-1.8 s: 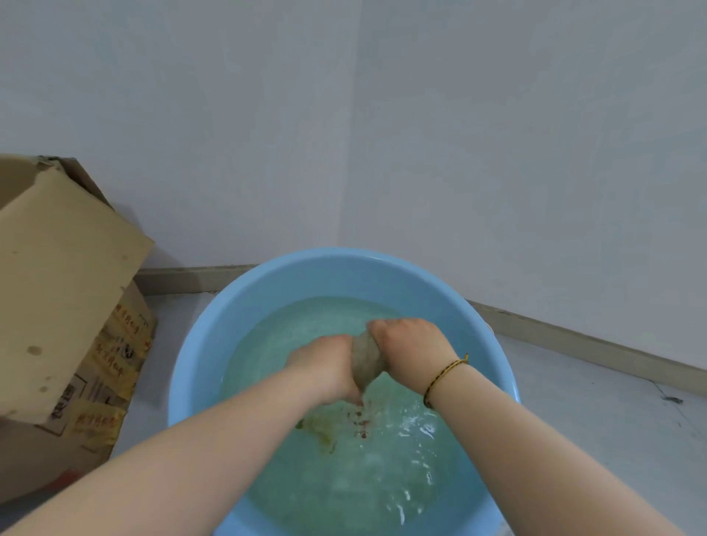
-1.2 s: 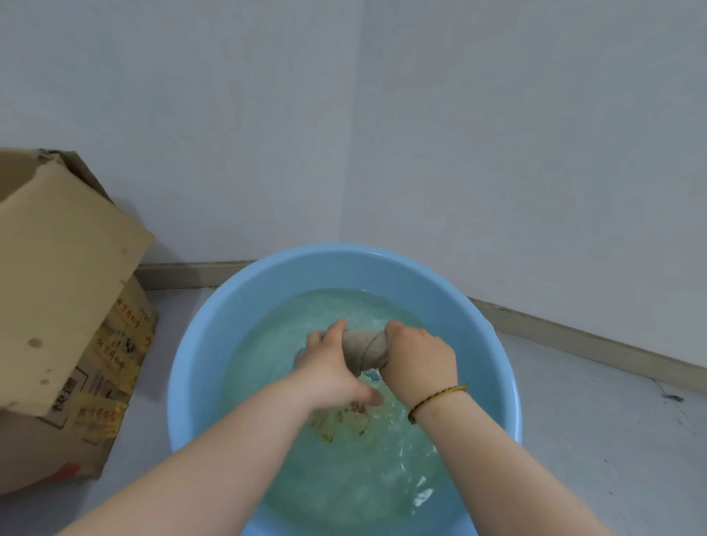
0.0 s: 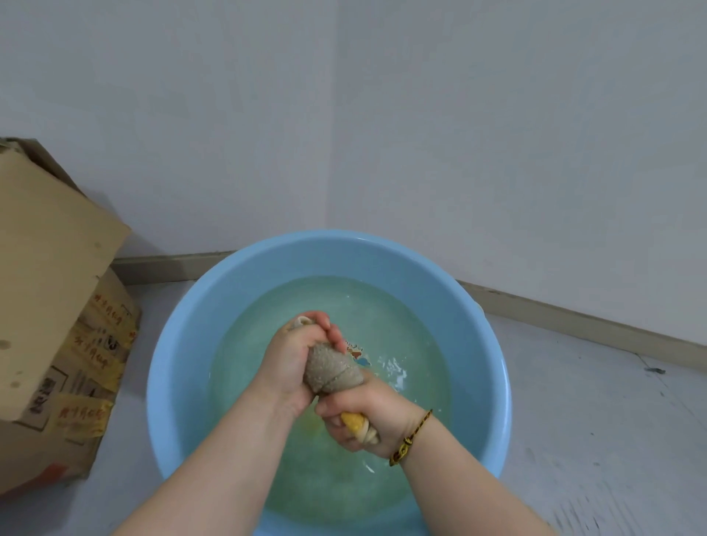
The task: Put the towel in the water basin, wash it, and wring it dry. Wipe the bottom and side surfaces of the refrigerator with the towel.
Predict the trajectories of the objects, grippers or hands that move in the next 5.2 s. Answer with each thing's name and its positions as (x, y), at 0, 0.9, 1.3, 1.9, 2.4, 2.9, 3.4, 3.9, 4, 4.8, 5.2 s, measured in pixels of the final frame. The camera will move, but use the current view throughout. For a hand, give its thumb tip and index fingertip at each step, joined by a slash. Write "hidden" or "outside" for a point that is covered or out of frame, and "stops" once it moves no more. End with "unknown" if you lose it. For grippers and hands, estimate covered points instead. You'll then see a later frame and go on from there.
grey and yellow towel: (334, 376) (539, 19) hidden hidden hidden hidden hidden hidden hidden hidden hidden
left hand: (329, 338)/(329, 326) (528, 31)/(571, 8) unknown
right hand: (319, 414)/(335, 409) (548, 43)/(566, 11) unknown

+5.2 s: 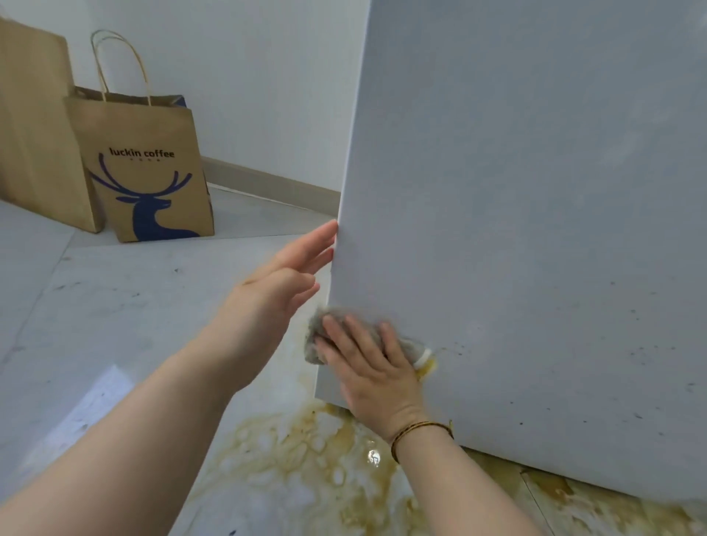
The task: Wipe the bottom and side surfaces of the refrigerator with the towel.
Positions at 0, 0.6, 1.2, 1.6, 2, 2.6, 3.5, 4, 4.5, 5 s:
grey and yellow towel: (362, 345) (378, 306) (454, 336) (462, 386) (511, 399) outside outside outside outside outside
left hand: (309, 291)/(348, 225) (301, 303)/(336, 236) (335, 329)/(332, 238) (378, 367)/(413, 301) (382, 374)/(417, 292) (489, 340)/(494, 260) (531, 367)/(557, 285) (549, 369)/(556, 284) (548, 392)/(574, 319) (553, 396)/(572, 322)
right hand: (351, 351)/(320, 320) (365, 307)/(339, 275) (456, 334)/(420, 308) (460, 392)/(426, 366) (517, 399)/(472, 378) (697, 268)/outside outside outside outside outside

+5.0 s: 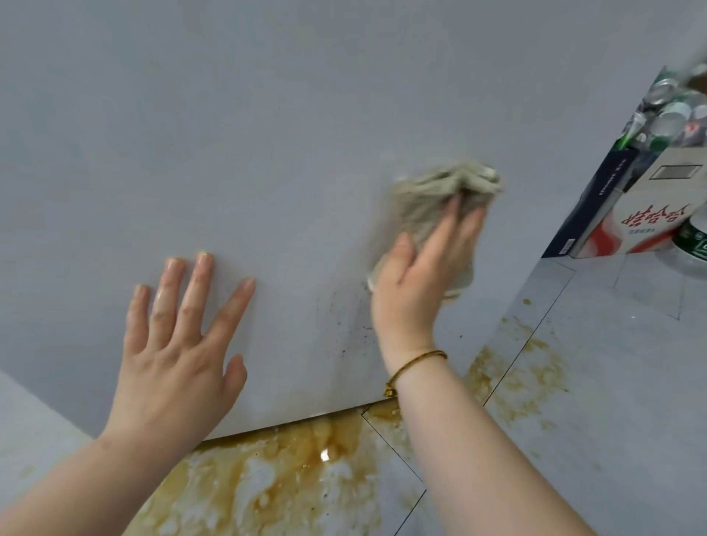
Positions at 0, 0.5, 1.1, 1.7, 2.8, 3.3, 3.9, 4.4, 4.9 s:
grey and yellow towel: (429, 219) (470, 338) (426, 272) (451, 318) (316, 412) (391, 386) (306, 368) (122, 222) (88, 309)
left hand: (243, 350)/(244, 275) (233, 365)/(235, 296) (210, 400)/(218, 323) (198, 404)/(202, 334) (188, 422)/(189, 358) (142, 439)/(136, 368) (62, 421)/outside outside outside
right hand: (411, 227)/(456, 186) (473, 325)/(487, 331) (398, 273)/(440, 253) (438, 317)/(472, 304) (318, 409)/(331, 413) (389, 387)/(406, 383) (296, 380)/(325, 346) (98, 231)/(65, 202) (60, 317)/(59, 313)

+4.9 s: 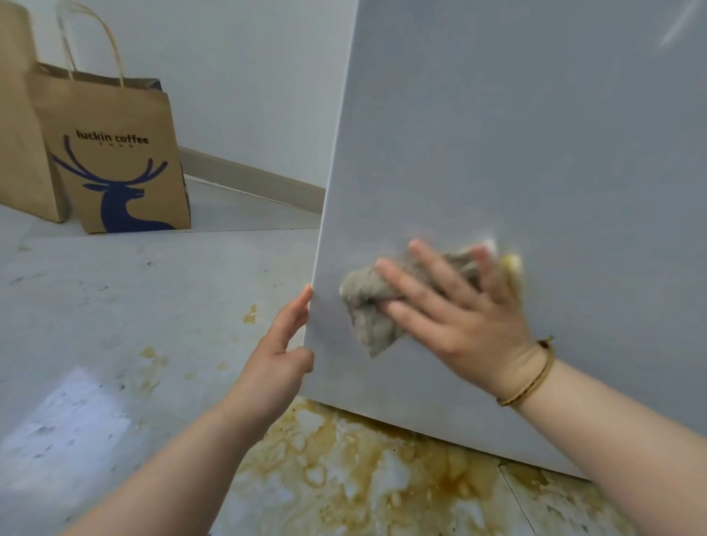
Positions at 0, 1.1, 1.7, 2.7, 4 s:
grey and yellow towel: (420, 290) (415, 429) (574, 458) outside outside
left hand: (306, 350)/(321, 277) (327, 356)/(316, 276) (366, 354)/(336, 284) outside unknown
right hand: (401, 288)/(390, 281) (421, 441)/(393, 423) (583, 451)/(544, 440) outside outside

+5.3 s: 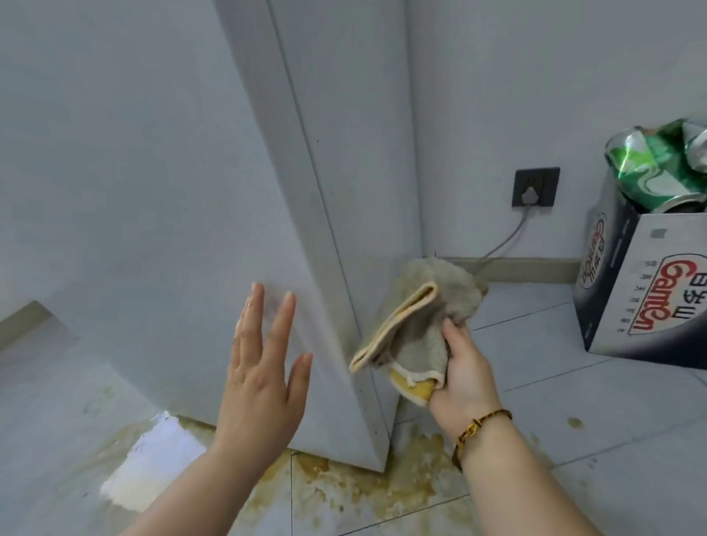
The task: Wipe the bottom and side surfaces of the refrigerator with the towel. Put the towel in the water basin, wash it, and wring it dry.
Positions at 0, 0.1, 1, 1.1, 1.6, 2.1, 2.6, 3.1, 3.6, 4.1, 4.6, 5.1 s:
grey and yellow towel: (420, 326) (424, 388) (413, 409) (415, 435) (379, 385) (358, 308) (360, 250) (352, 157) outside outside (77, 168) (49, 361)
left hand: (307, 354)/(295, 295) (318, 375)/(309, 318) (321, 384)/(307, 319) (317, 384)/(307, 321) (306, 394)/(303, 316) (225, 306)/(216, 218) (187, 269)/(158, 150) (183, 261)/(155, 150) (187, 267)/(164, 144) (137, 283)/(98, 225) (106, 305)/(83, 251) (18, 380)/(23, 316)
right hand: (434, 314)/(420, 296) (440, 363)/(430, 347) (413, 412)/(411, 392) (418, 438)/(413, 424) (383, 382)/(373, 371) (366, 305)/(346, 291) (362, 241)/(351, 224) (351, 150)/(326, 127) outside outside (101, 134)/(56, 104) (70, 350)/(60, 356)

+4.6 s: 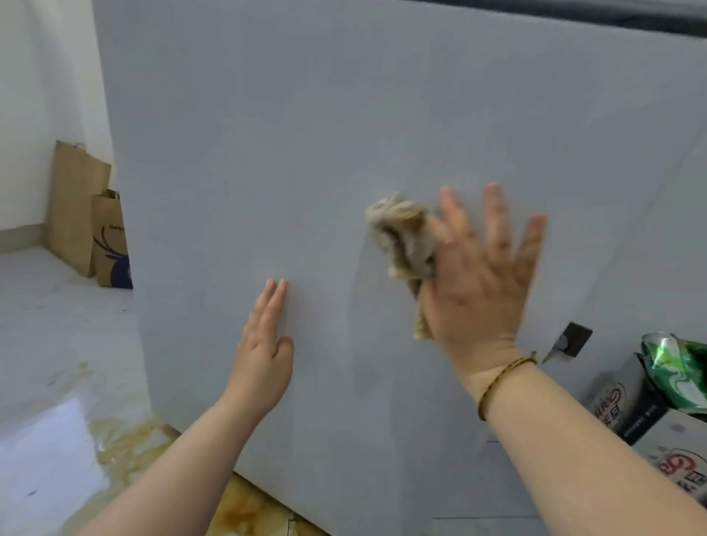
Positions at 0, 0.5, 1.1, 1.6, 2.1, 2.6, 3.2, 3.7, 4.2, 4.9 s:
grey and yellow towel: (407, 252) (244, 380) hidden hidden hidden hidden hidden hidden hidden hidden
left hand: (279, 332)/(282, 276) (236, 397)/(246, 330) unknown
right hand: (448, 242)/(436, 211) (254, 372)/(231, 370) unknown

